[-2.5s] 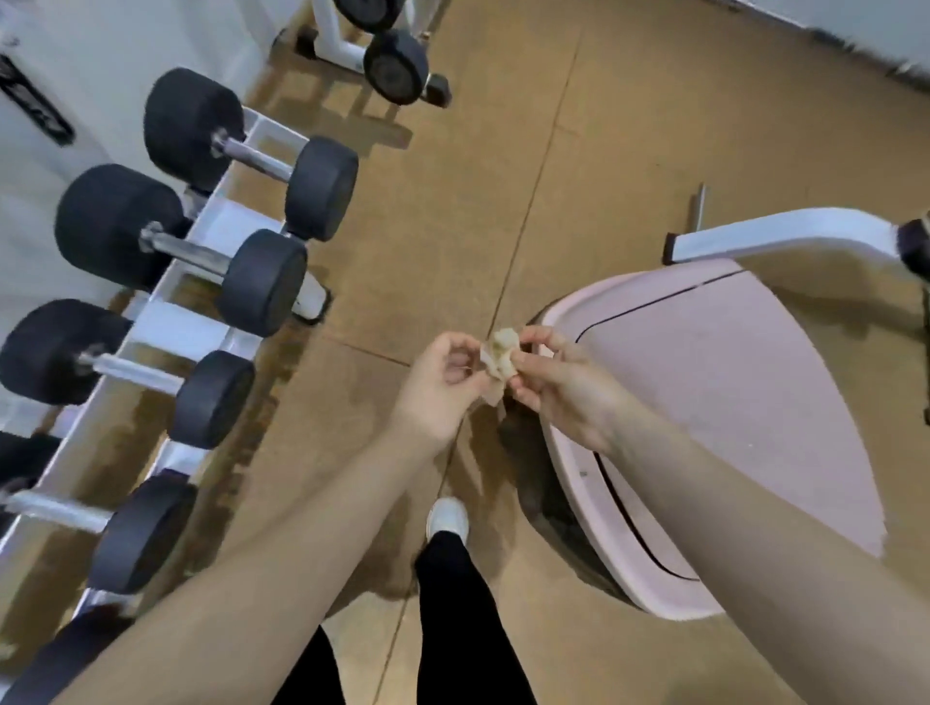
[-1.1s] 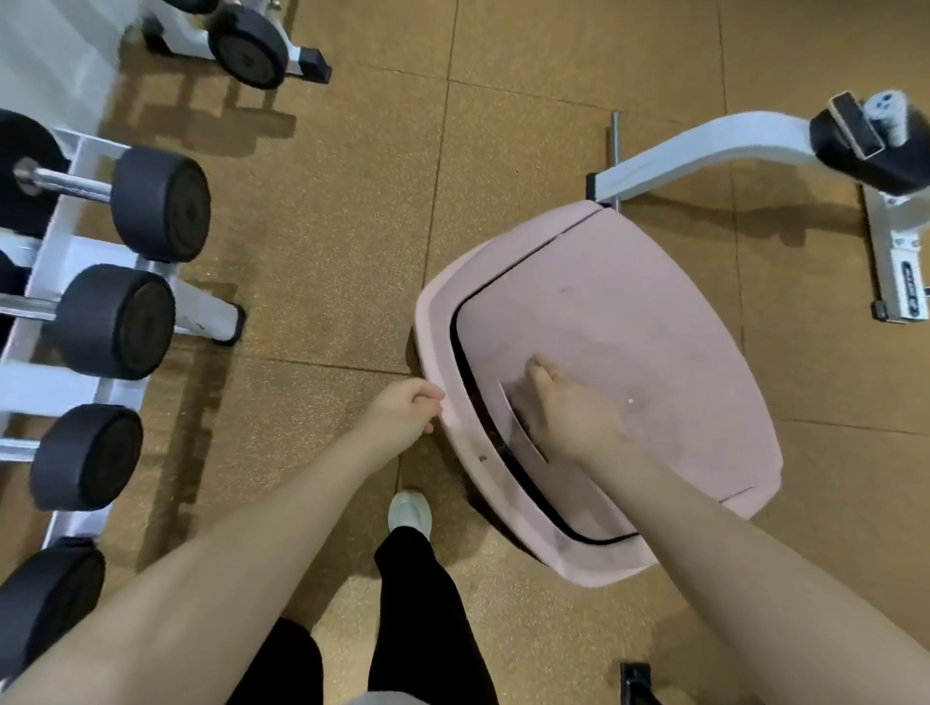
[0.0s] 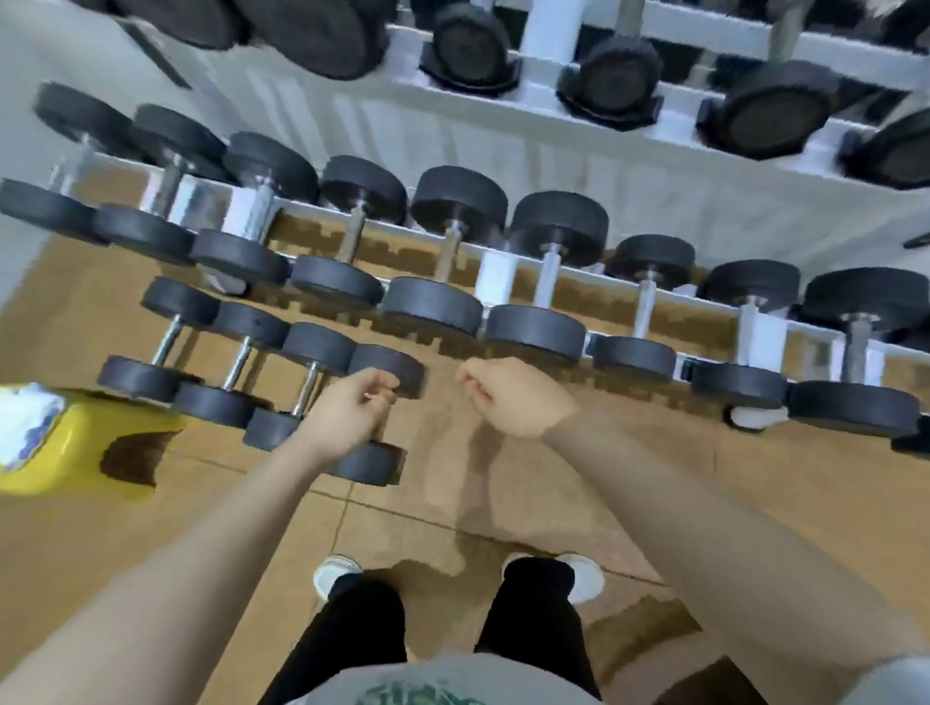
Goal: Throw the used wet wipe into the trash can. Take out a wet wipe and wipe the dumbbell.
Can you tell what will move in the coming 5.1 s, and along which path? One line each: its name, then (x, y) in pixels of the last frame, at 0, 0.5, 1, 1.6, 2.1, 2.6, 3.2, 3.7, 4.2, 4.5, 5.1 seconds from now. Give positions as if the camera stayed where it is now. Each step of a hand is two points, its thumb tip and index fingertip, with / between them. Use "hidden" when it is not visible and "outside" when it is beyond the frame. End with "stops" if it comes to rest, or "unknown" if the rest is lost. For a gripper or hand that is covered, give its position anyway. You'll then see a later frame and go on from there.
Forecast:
left hand: (388, 389)/(399, 386) outside outside outside outside outside outside outside (2, 438)/(9, 435) stops
right hand: (474, 387)/(458, 381) outside outside (10, 413)/(17, 411) (25, 425)/(12, 428) (54, 430)/(24, 424) (5, 422)/(15, 425) (39, 420)/(24, 425) (13, 416)/(17, 419) (2, 434)/(4, 424) (14, 418)/(15, 420)

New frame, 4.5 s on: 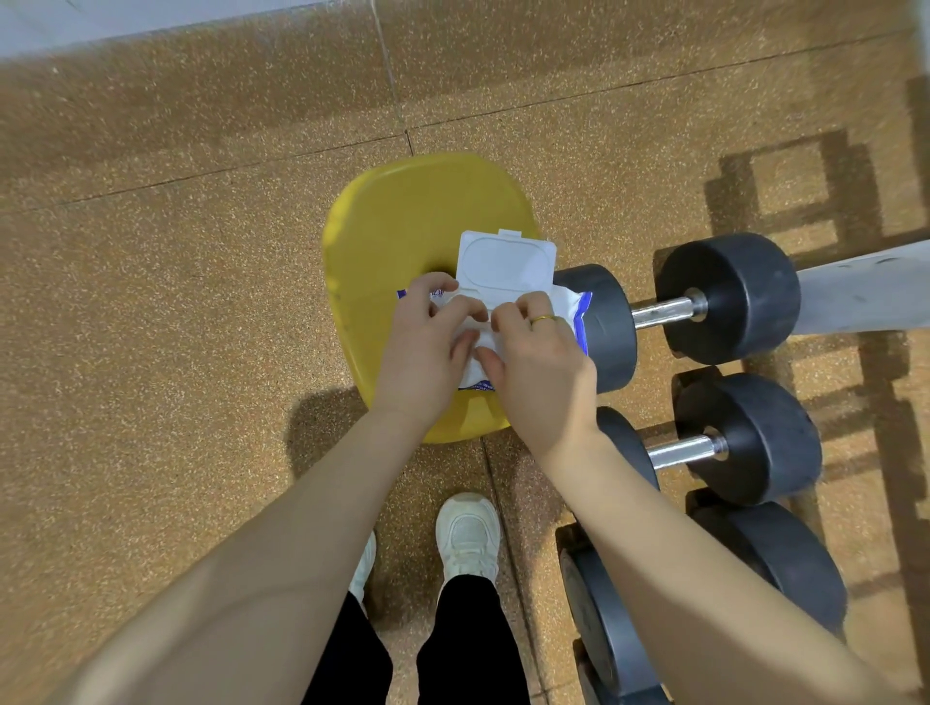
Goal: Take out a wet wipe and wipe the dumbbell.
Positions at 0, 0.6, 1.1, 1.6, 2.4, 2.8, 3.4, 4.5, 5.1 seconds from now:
white and blue wet wipe pack: (493, 333) (493, 335) (496, 335) (498, 336) (512, 333) (508, 337) (517, 333) (509, 321) (509, 321)
left hand: (464, 331)/(477, 317) (463, 324)/(472, 321) (472, 328)/(470, 323) (487, 343)/(490, 335) (507, 328)/(500, 327) (505, 321)/(502, 298) (490, 305)/(498, 330) (439, 285)/(445, 296) (441, 288)/(453, 294)
right hand: (488, 342)/(512, 331) (529, 338)/(526, 343) (535, 335)/(550, 333) (532, 361)/(539, 336) (523, 357)/(525, 310) (557, 335)/(554, 342) (576, 342)/(570, 341) (603, 335)/(603, 324) (606, 334)/(590, 333)

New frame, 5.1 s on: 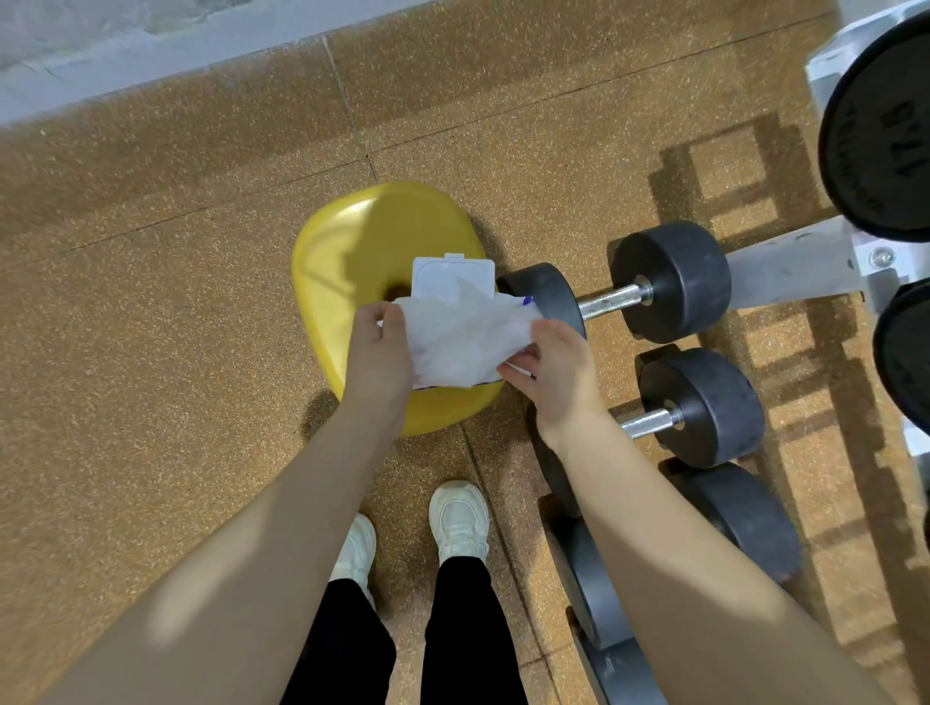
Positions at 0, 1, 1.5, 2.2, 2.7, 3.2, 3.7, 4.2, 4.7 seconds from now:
white and blue wet wipe pack: (450, 327) (451, 334) (430, 320) (430, 320) hidden hidden hidden hidden hidden
fresh white wet wipe: (461, 339) (571, 357) (685, 402) hidden hidden hidden hidden hidden hidden
left hand: (389, 303)/(401, 307) (482, 336)/(476, 325) (684, 309)/(697, 316) unknown
right hand: (533, 328)/(517, 329) (582, 351)/(569, 339) (699, 419)/(635, 381) unknown

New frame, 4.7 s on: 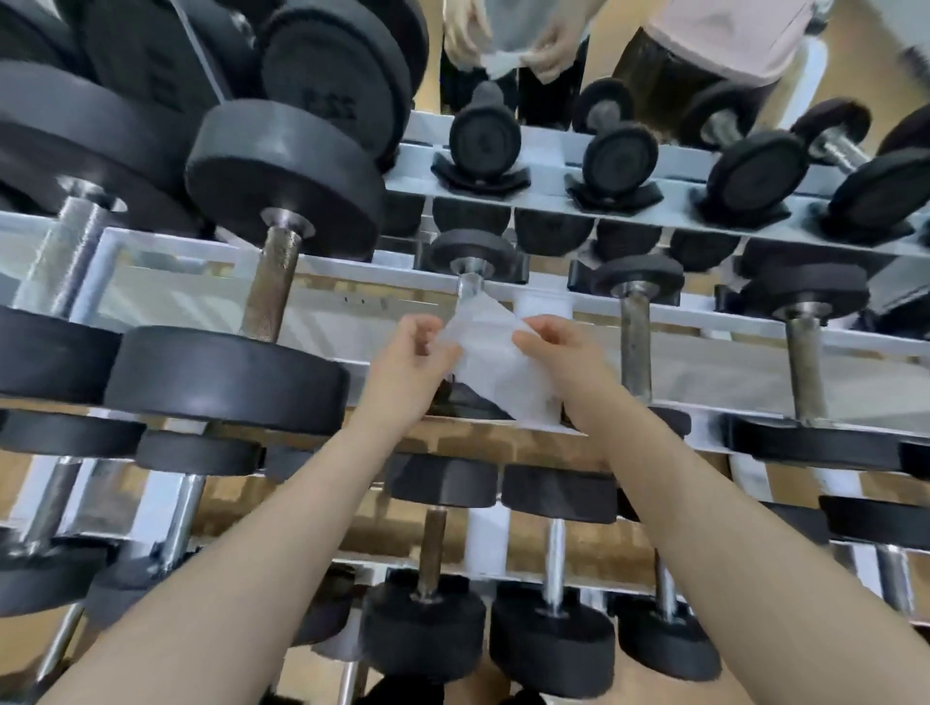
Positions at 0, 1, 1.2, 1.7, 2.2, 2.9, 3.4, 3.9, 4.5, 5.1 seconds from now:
fresh white wet wipe: (497, 358) (465, 259) (463, 271) (459, 323) (454, 302) (487, 287) (487, 304) (480, 278) (445, 299) (443, 316)
left hand: (457, 338)/(447, 325) (466, 364)/(452, 358) (466, 362)/(452, 356) (463, 363)/(446, 367) (461, 362)/(447, 339) (459, 364)/(456, 332) (459, 363)/(463, 330) (458, 362)/(457, 333) (459, 364)/(428, 319) (462, 371)/(435, 326)
right hand: (516, 335)/(513, 340) (498, 300)/(482, 274) (493, 309)/(472, 271) (484, 318)/(456, 311) (471, 342)/(449, 330) (491, 295)/(481, 276) (493, 311)/(482, 281) (490, 314)/(471, 284) (450, 293)/(467, 301) (451, 327)/(475, 327)

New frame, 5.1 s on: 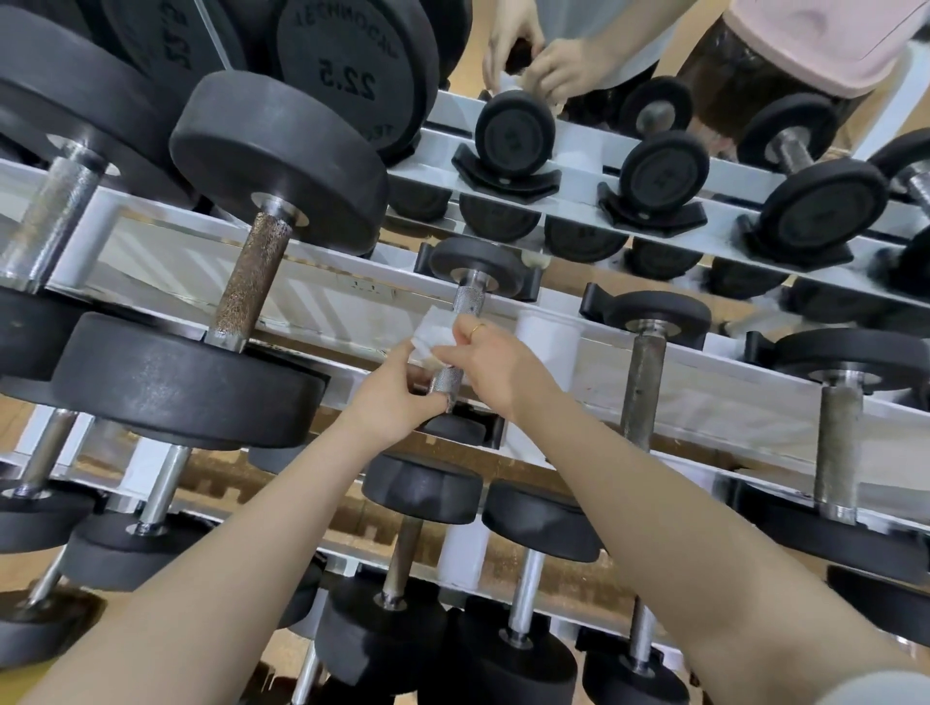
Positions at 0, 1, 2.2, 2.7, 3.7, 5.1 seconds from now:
fresh white wet wipe: (433, 337) (478, 364) (487, 307) (436, 347) (433, 327) (254, 229)
left hand: (448, 398)/(428, 342) (453, 395)/(426, 354) (456, 394)/(442, 350) (450, 408)/(407, 352) (437, 410)/(403, 353) (176, 358)/(165, 305)
right hand: (441, 349)/(466, 355) (515, 368)/(499, 367) (486, 302)/(470, 312) (461, 370)/(431, 370) (465, 363)/(430, 359) (273, 248)/(256, 241)

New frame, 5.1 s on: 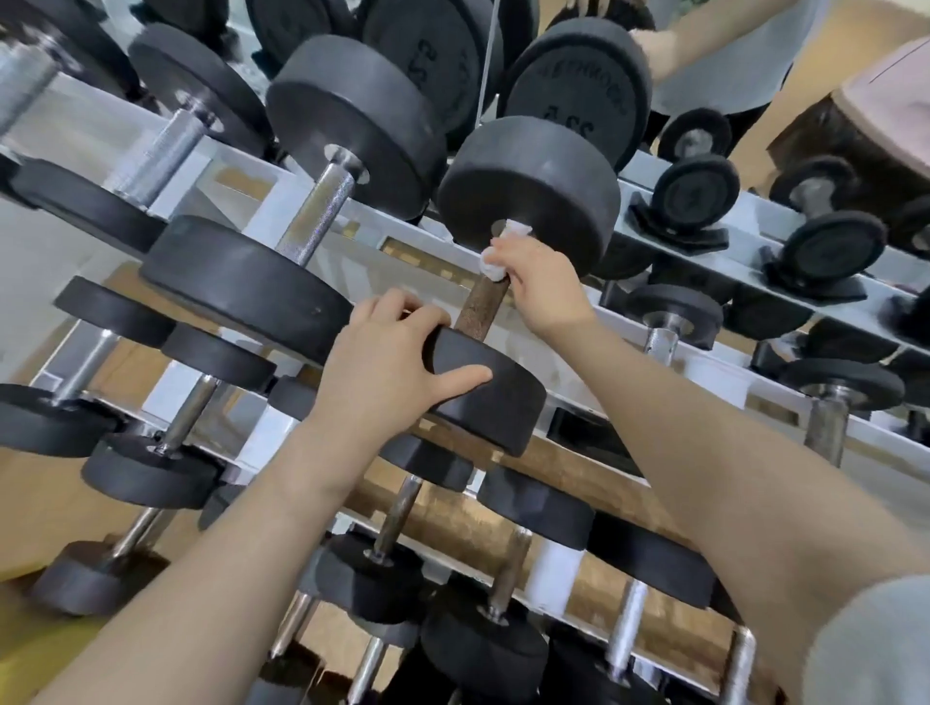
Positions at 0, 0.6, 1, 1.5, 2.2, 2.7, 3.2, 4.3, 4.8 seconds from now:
fresh white wet wipe: (498, 254) (491, 266) (475, 282) (478, 268) (456, 321) (495, 243) (498, 242) (488, 352) (484, 352)
left hand: (487, 368)/(451, 316) (493, 363)/(470, 329) (506, 367)/(470, 330) (489, 363)/(476, 327) (486, 361)/(480, 324) (465, 294)/(463, 291) (484, 310)/(475, 304) (464, 310)/(462, 298) (456, 297)/(456, 287)
right hand: (516, 273)/(492, 264) (517, 279)/(491, 274) (496, 323)/(458, 325) (509, 292)/(475, 276) (497, 342)/(451, 356) (536, 266)/(507, 246) (533, 290)/(496, 252) (487, 361)/(483, 348) (497, 370)/(485, 358)

